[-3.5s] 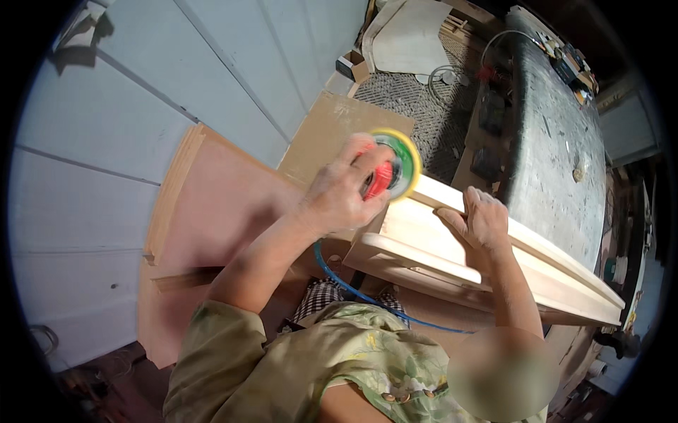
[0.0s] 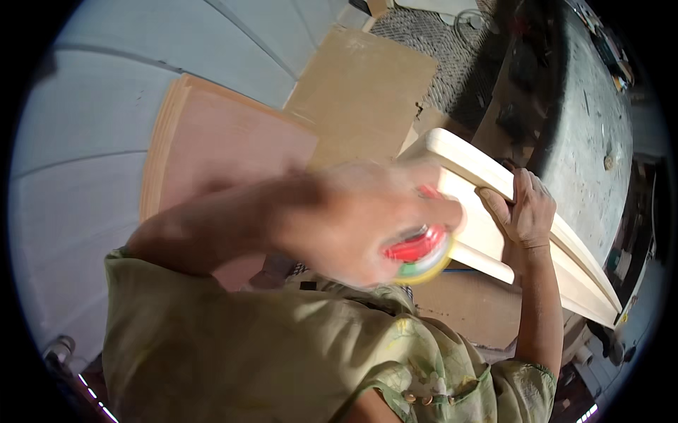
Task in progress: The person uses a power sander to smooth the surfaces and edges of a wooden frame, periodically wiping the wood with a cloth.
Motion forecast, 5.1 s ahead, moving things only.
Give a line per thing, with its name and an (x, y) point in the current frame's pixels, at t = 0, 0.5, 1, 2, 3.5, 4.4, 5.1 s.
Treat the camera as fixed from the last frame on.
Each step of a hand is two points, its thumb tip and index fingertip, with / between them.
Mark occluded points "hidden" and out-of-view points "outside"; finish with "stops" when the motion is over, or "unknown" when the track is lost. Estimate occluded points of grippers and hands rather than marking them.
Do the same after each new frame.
red pneumatic sander with yellow pad and blue hose: (420, 243) (348, 200) (470, 175) (410, 225) (361, 187) (444, 235) (559, 275)
long pale wooden frame: (535, 259) (526, 252) (530, 263) (537, 263) (523, 238) (537, 300) (537, 279)
left hand: (389, 254)/(438, 224) (353, 205)/(358, 165) (445, 199)/(491, 182) (391, 232)/(421, 177) (365, 188)/(389, 185) (461, 240)/(448, 188) (428, 230)/(408, 182)
right hand: (482, 192)/(516, 189) (482, 187)/(518, 193) (480, 184)/(513, 186) (480, 186)/(515, 192) (499, 200)/(527, 188) (490, 223)/(519, 168) (556, 276)/(568, 243)

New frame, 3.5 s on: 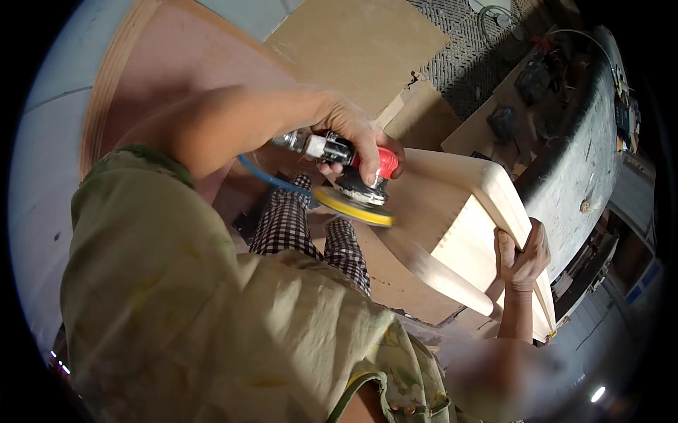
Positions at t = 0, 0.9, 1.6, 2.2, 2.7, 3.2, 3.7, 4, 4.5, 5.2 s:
red pneumatic sander with yellow pad and blue hose: (358, 176) (466, 288) (527, 308) (505, 289) (533, 321) (500, 307) (487, 292) (524, 338) (522, 340) (508, 315)
long pale wooden frame: (509, 270) (514, 344) (511, 312) (477, 251) (501, 281) (517, 281) (523, 295) (519, 312) (522, 312) (520, 295)
left hand: (367, 183)/(389, 176) (484, 300)/(495, 248) (427, 246)/(422, 190) (422, 284)/(414, 235) (408, 246)/(383, 227) (402, 249)/(399, 206) (396, 257)/(391, 198) (403, 257)/(397, 206) (425, 248)/(430, 199) (477, 272)/(484, 249)
right hand: (499, 227)/(525, 220) (497, 264)/(541, 220) (526, 311)/(542, 282) (491, 283)/(497, 260) (524, 320)/(530, 311) (498, 326)/(518, 284) (481, 308)/(522, 281) (523, 324)/(534, 322) (520, 331)/(531, 335) (493, 322)/(500, 321)

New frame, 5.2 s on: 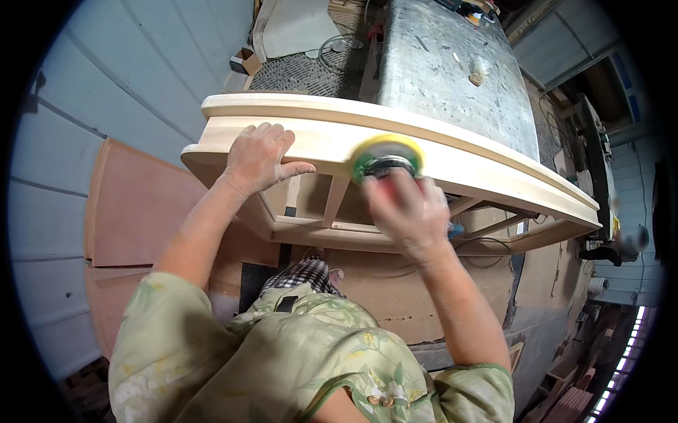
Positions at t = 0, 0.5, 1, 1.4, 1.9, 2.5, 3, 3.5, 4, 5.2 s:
red pneumatic sander with yellow pad and blue hose: (388, 173) (376, 159) (456, 156) (523, 178) (524, 187) (548, 199) (508, 145) (405, 119) (360, 94) (273, 94)
long pale wooden frame: (408, 159) (397, 152) (395, 156) (434, 173) (463, 187) (485, 180) (460, 169) (411, 156) (378, 148) (373, 148)
left hand: (310, 171)/(284, 147) (312, 174)/(279, 154) (316, 177)/(280, 155) (279, 177)/(237, 153) (445, 211)/(429, 190) (484, 201)/(481, 184) (419, 184)/(413, 167) (351, 175)/(318, 162) (367, 173)/(334, 164) (367, 169)/(343, 157)
right hand: (394, 201)/(374, 182) (381, 157)/(394, 141) (432, 151)/(439, 158) (509, 175)/(508, 180) (513, 183)/(514, 185) (549, 200)/(554, 188) (504, 143)/(510, 131) (403, 115)/(407, 89) (347, 99)/(354, 73) (269, 102)/(277, 72)

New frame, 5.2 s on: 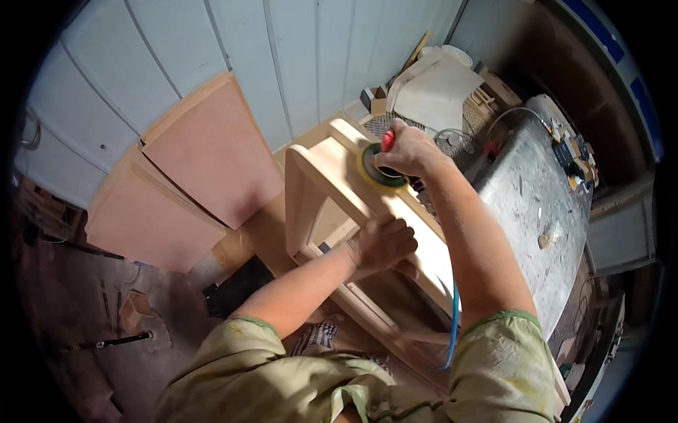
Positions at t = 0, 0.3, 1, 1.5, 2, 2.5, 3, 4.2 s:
red pneumatic sander with yellow pad and blue hose: (385, 159) (479, 244) (378, 148) (369, 130) (393, 175) (411, 183) (406, 178) (516, 299)
long pale wooden frame: (429, 254) (437, 258) (428, 242) (422, 238) (430, 244) (415, 232) (410, 230) (466, 290)
left hand: (413, 267)/(403, 246) (414, 271)/(397, 247) (354, 189)/(341, 179) (355, 191)/(345, 181) (350, 190)/(339, 180) (357, 202)/(346, 190) (360, 202)/(349, 193) (347, 189)/(338, 183)
right hand: (378, 164)/(398, 142) (467, 237)/(485, 223) (373, 152)/(390, 131) (362, 132)/(381, 113) (386, 179)/(400, 154) (399, 185)/(415, 163) (397, 180)/(413, 160) (507, 294)/(528, 284)

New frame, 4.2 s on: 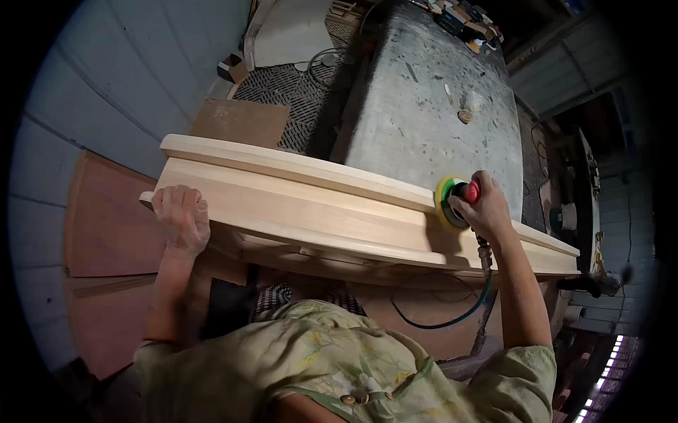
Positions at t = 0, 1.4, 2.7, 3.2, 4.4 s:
red pneumatic sander with yellow pad and blue hose: (459, 200) (475, 198) (534, 234) (532, 219) (527, 215)
long pale wooden frame: (392, 222) (427, 230) (448, 237) stops
left hand: (204, 202)/(198, 198) (355, 208)/(348, 182) (369, 206)/(359, 175) (418, 207)/(391, 183) (430, 213)/(406, 188)
right hand: (445, 200)/(465, 177) (473, 199)/(481, 181) (528, 238)/(539, 221) (528, 214)/(535, 203) (524, 213)/(533, 203)

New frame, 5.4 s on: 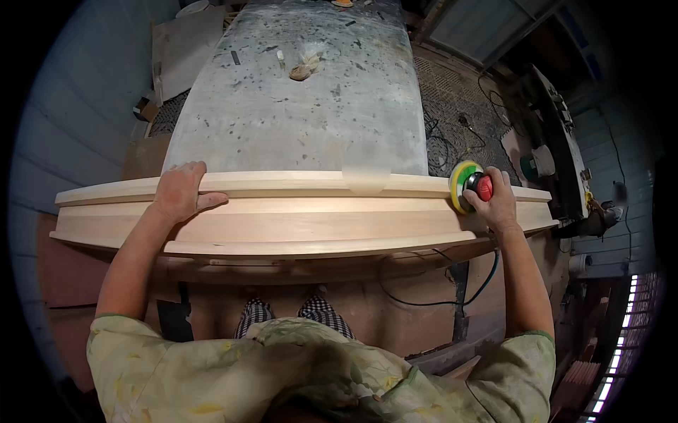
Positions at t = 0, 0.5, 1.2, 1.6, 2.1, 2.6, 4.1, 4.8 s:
red pneumatic sander with yellow pad and blue hose: (472, 187) (464, 174) (460, 181) (476, 188) (474, 165) (457, 161) (524, 191) (483, 192)
long pale wooden frame: (286, 224) (281, 225) (280, 224) (304, 221) (348, 219) (337, 218) (361, 219) (353, 222)
left hand: (225, 201)/(199, 179) (265, 199)/(233, 183) (276, 197)/(245, 178) (251, 196)/(221, 177) (377, 196)/(341, 178) (381, 198)/(344, 182) (385, 198)/(352, 179) (406, 197)/(371, 180)
right hand: (462, 193)/(480, 170) (446, 164)/(461, 149) (454, 177)/(473, 162) (473, 204)/(480, 183) (469, 165)/(476, 146) (452, 164)/(461, 140) (519, 197)/(529, 179) (483, 200)/(483, 174)

